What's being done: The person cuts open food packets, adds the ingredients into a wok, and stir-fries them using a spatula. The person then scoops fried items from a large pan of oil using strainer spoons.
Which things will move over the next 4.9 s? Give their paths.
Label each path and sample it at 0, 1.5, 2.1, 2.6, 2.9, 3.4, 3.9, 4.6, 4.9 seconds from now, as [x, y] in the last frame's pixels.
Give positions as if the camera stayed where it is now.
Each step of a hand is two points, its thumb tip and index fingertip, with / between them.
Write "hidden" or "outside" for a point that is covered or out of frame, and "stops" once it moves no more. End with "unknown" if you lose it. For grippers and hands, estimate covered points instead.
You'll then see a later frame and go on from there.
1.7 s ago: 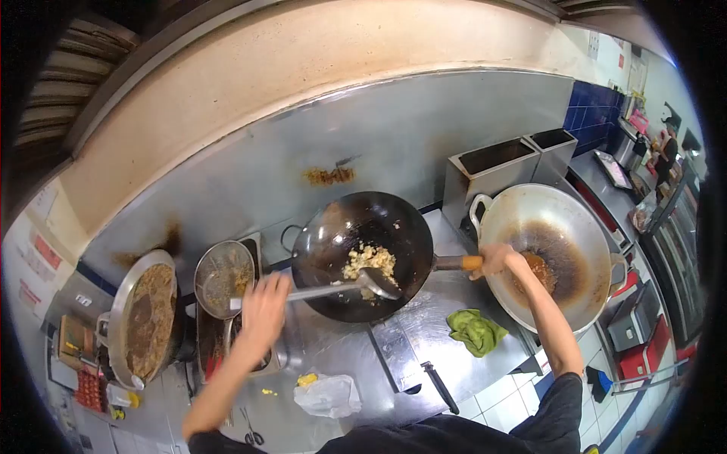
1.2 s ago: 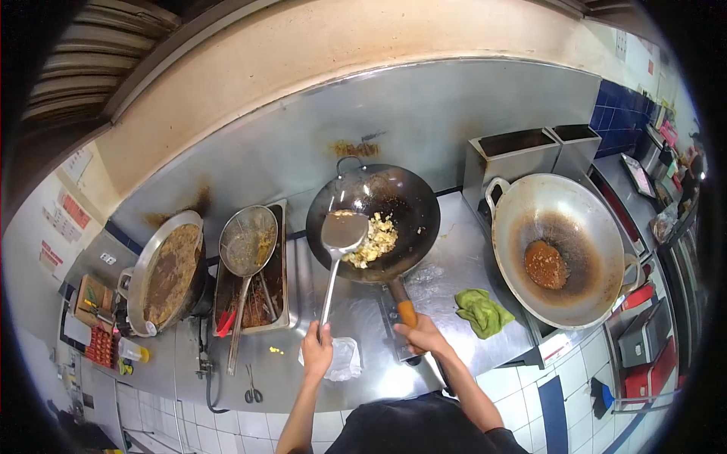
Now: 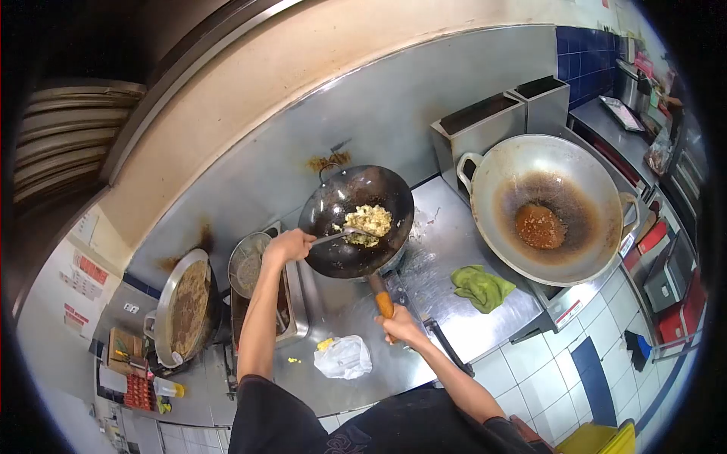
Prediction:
black wok with wooden handle: [357, 221] [326, 251] [342, 230] [306, 274] [289, 281] [269, 292] [275, 278] [269, 291] [268, 294]
metal spatula: [333, 237] [331, 283] [341, 268] [328, 268] hidden hidden hidden hidden hidden
left hand: [306, 246]/[312, 239] [325, 303]/[326, 297] [329, 286]/[328, 285] [327, 281]/[326, 281] [334, 285]/[333, 275] [332, 289]/[330, 277] [311, 293]/[311, 289] [332, 294]/[329, 286] [333, 278]/[330, 271]
right hand: [377, 318]/[384, 317] [353, 326]/[359, 329] [361, 338]/[361, 335] [342, 343]/[339, 344] [332, 339]/[327, 342] [303, 342]/[302, 342] [313, 342]/[312, 334] [307, 342]/[305, 346] [307, 345]/[303, 343]

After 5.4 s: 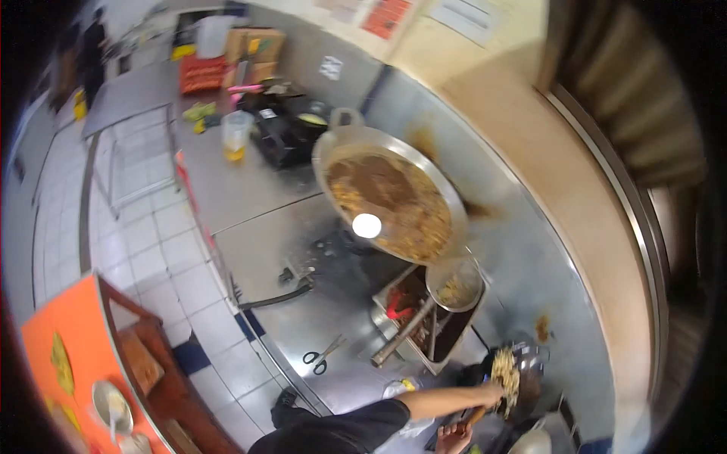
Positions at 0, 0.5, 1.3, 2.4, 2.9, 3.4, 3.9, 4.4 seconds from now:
black wok with wooden handle: [517, 380] [528, 385] [535, 398] [532, 388] [513, 380] [511, 380] [515, 378] [519, 382]
metal spatula: hidden [495, 385] [501, 389] [515, 341] [525, 340] [540, 373] [494, 399] [505, 406]
left hand: [493, 397]/[493, 395] [494, 385]/[500, 382] [505, 402]/[512, 394] [531, 338]/[521, 340] [541, 333]/[534, 332] [559, 358]/[556, 357] [481, 421]/[486, 409] [505, 424]/[509, 408]
right hand: [473, 422]/[463, 419] [470, 431]/[460, 429] [483, 431]/[478, 431] [488, 453]/[483, 453] [518, 453]/outside [522, 452]/[524, 453] [472, 448]/[474, 447] [476, 441]/[475, 444]

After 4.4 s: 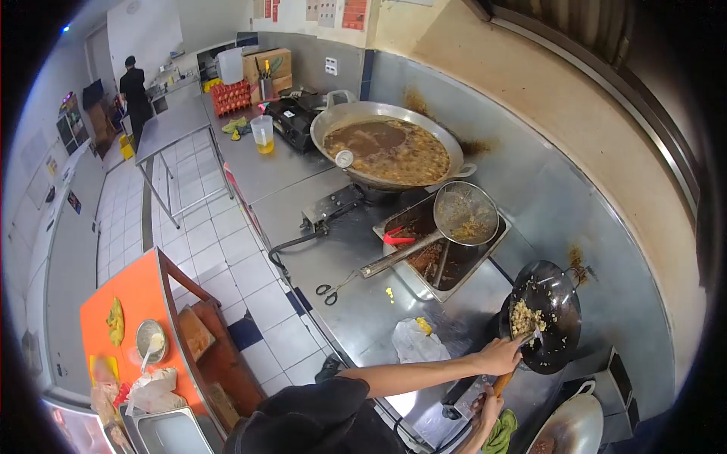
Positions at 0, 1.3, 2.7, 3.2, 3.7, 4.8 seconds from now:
black wok with wooden handle: [544, 317] [543, 310] [567, 340] stops
metal spatula: [524, 342] [512, 343] [526, 337] [542, 334] [537, 333] [532, 340]
left hand: [515, 356]/[520, 336] [305, 225]/[303, 231] [507, 341]/[510, 334] [531, 341]/[540, 332] [523, 338]/[529, 330] [526, 335]/[528, 331]
right hand: [488, 386]/[489, 391] [487, 382]/[485, 387] [451, 418]/[445, 419] [455, 416]/[448, 424] [511, 378]/[493, 380] [507, 374]/[490, 375]

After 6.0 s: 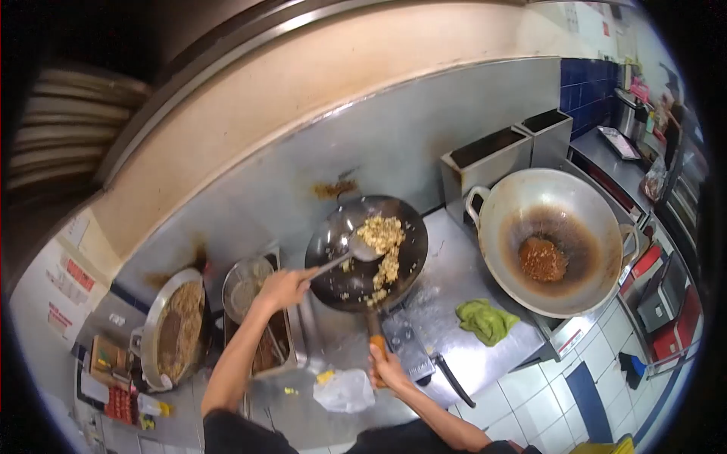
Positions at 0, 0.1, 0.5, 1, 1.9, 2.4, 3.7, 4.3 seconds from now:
metal spatula: [336, 262] [315, 268] [314, 248] [323, 216] [307, 296] [307, 330] [344, 280] [351, 314]
left hand: [305, 286]/[313, 271] [284, 292]/[294, 277] [281, 264]/[292, 250] [285, 216]/[295, 208] [309, 359]/[300, 342] [279, 368]/[282, 348] [324, 308]/[328, 298] [255, 380]/[252, 366]
right hand: [374, 347]/[375, 361] [389, 342]/[393, 356] [452, 291]/[470, 294] [472, 250]/[484, 239] [373, 360]/[382, 356] [370, 361]/[379, 358] [429, 377]/[415, 386] [354, 411]/[355, 419]

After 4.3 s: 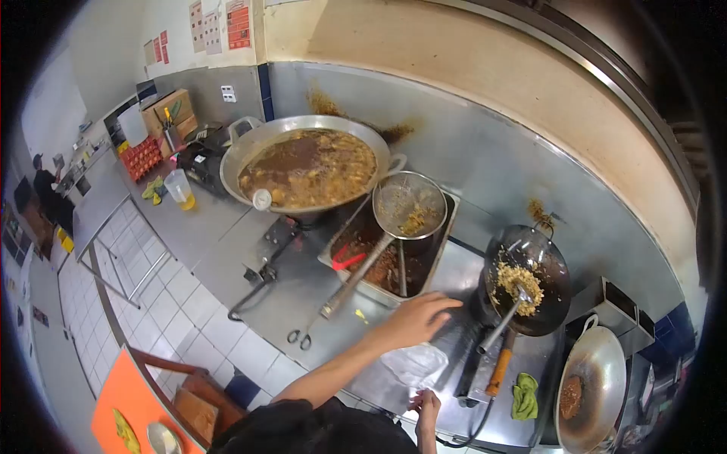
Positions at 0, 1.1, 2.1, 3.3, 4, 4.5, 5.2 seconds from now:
large mesh strainer: [404, 212] [434, 251] [421, 257] [449, 249] [440, 240] [434, 236] [416, 231]
small mesh strainer: [401, 262] [401, 262] [401, 262] [394, 206] [385, 216] [394, 209] [388, 228]
yellow-green food scrap: [415, 221] [415, 221] [381, 311] [337, 334] stops
left hand: [446, 317]/[457, 303] [392, 278]/[392, 278] [389, 327]/[386, 316] [387, 255]/[383, 251] [355, 258]/[351, 268] [357, 280]/[365, 278] [362, 296]/[372, 296]
right hand: [428, 389]/[417, 394] [361, 383]/[360, 397] [405, 407]/[405, 417] [380, 381]/[378, 387] [376, 371]/[378, 375] [380, 362]/[382, 366] [366, 356]/[371, 360]

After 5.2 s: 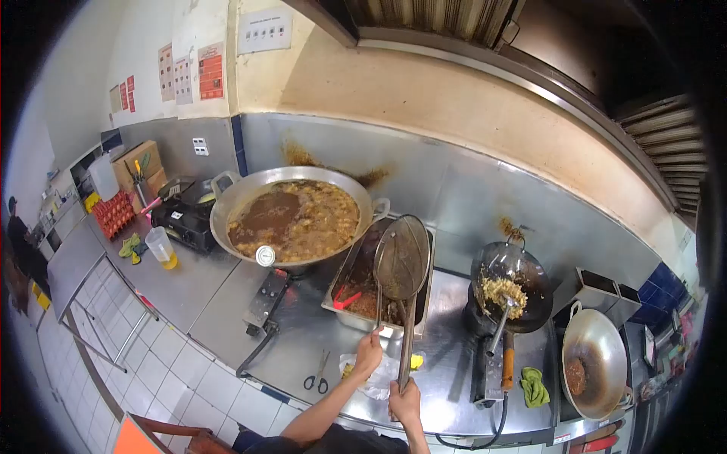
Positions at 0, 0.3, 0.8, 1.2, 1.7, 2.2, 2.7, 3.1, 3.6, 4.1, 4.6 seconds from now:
large mesh strainer: [403, 266] [405, 262] [409, 271] [419, 262] [407, 173] [313, 162] [293, 201] [263, 219] [260, 214] [286, 205] [285, 210]
small mesh strainer: [386, 268] [389, 268] [391, 273] [374, 267] [364, 292] [232, 228] [190, 182] [200, 203] [233, 198] [225, 188] [216, 211]
left hand: [375, 332]/[382, 330] [376, 338]/[383, 337] [373, 340]/[379, 339] [361, 350]/[367, 344] [336, 362]/[345, 355] [210, 281]/[227, 283] [175, 216]/[176, 223] [183, 235]/[187, 240] [215, 244]/[220, 244] [203, 219]/[205, 219] [206, 246]/[211, 249]
right hand: [392, 383]/[396, 386] [395, 384]/[401, 387] [403, 402]/[410, 401] [417, 398]/[421, 396] [424, 335]/[428, 343] [368, 245]/[380, 257] [354, 268]/[368, 281] [328, 271]/[333, 290] [300, 268]/[295, 280] [339, 266]/[336, 279] [361, 268]/[365, 285]

